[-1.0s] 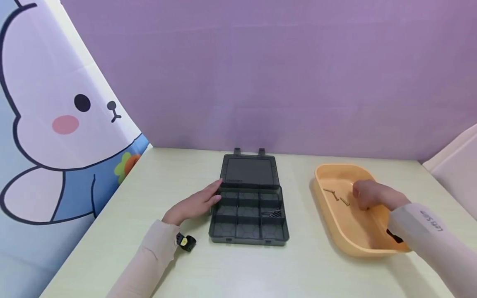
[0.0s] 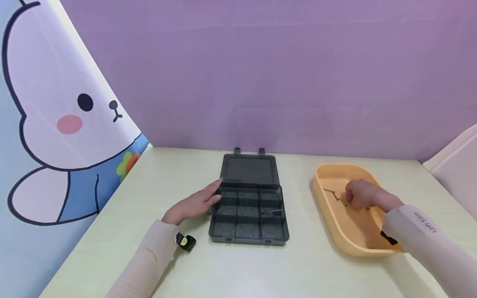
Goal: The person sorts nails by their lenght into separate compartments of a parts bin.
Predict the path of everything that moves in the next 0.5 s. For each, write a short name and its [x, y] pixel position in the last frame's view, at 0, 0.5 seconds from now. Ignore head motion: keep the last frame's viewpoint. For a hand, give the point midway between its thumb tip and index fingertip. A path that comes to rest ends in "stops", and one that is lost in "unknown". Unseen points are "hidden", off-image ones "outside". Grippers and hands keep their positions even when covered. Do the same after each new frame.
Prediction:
right hand: [351, 203] [344, 191]

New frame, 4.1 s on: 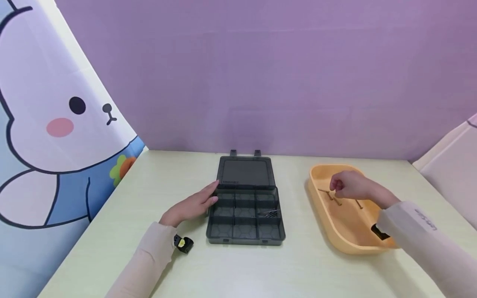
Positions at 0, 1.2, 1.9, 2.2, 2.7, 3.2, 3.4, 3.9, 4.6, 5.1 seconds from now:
short metal nail: [337, 201] [337, 201] [338, 199] [343, 192] [332, 181] [314, 180] [302, 180] [271, 190] [253, 197] [246, 201]
right hand: [333, 192] [335, 203] [340, 200] [344, 193] [334, 183] [315, 181] [305, 182] [275, 190] [257, 198] [249, 201]

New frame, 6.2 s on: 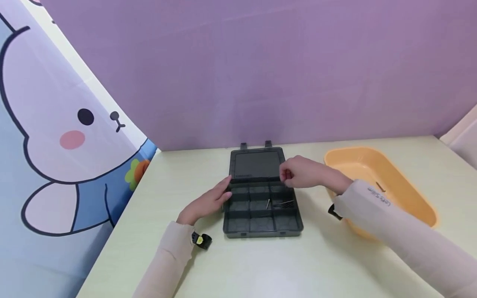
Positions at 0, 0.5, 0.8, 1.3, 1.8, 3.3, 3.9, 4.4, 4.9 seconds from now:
short metal nail: [347, 181] [347, 181] [347, 181] [347, 181] hidden [345, 180] [345, 166] [335, 164] [318, 167]
right hand: [285, 182] [309, 172] [322, 169] [338, 174] [346, 182] [351, 179] [351, 167] [342, 165] [324, 168]

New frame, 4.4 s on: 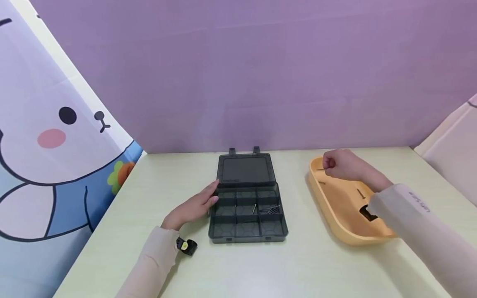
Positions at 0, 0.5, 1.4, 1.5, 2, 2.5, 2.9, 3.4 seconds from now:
short metal nail: [320, 170] [304, 172] [253, 197] [250, 200] [247, 210] stops
right hand: [326, 171] [309, 174] [258, 197] [255, 200] [252, 201] [268, 189] [295, 179] [316, 179]

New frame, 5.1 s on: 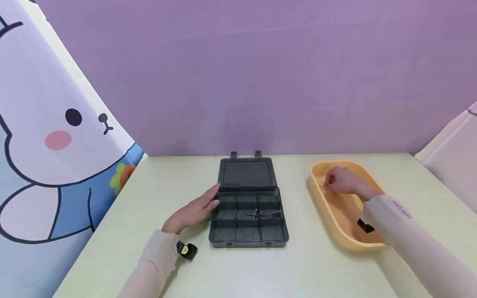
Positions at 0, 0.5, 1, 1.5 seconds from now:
short metal nail: [322, 186] [325, 180] [303, 181] [278, 195]
right hand: [325, 187] [329, 181] [308, 182] [286, 194]

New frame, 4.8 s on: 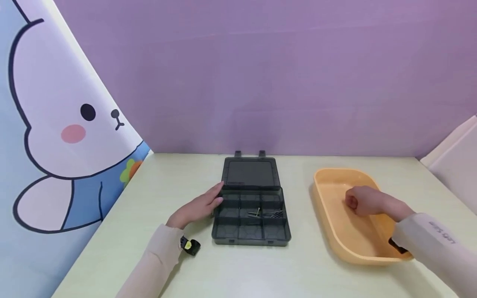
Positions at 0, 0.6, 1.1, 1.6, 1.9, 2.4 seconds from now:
short metal nail: [344, 207] [328, 202] [328, 202] [329, 207] [331, 205] [325, 185]
right hand: [352, 209] [332, 205] [331, 205] [329, 209] [333, 207] [332, 189]

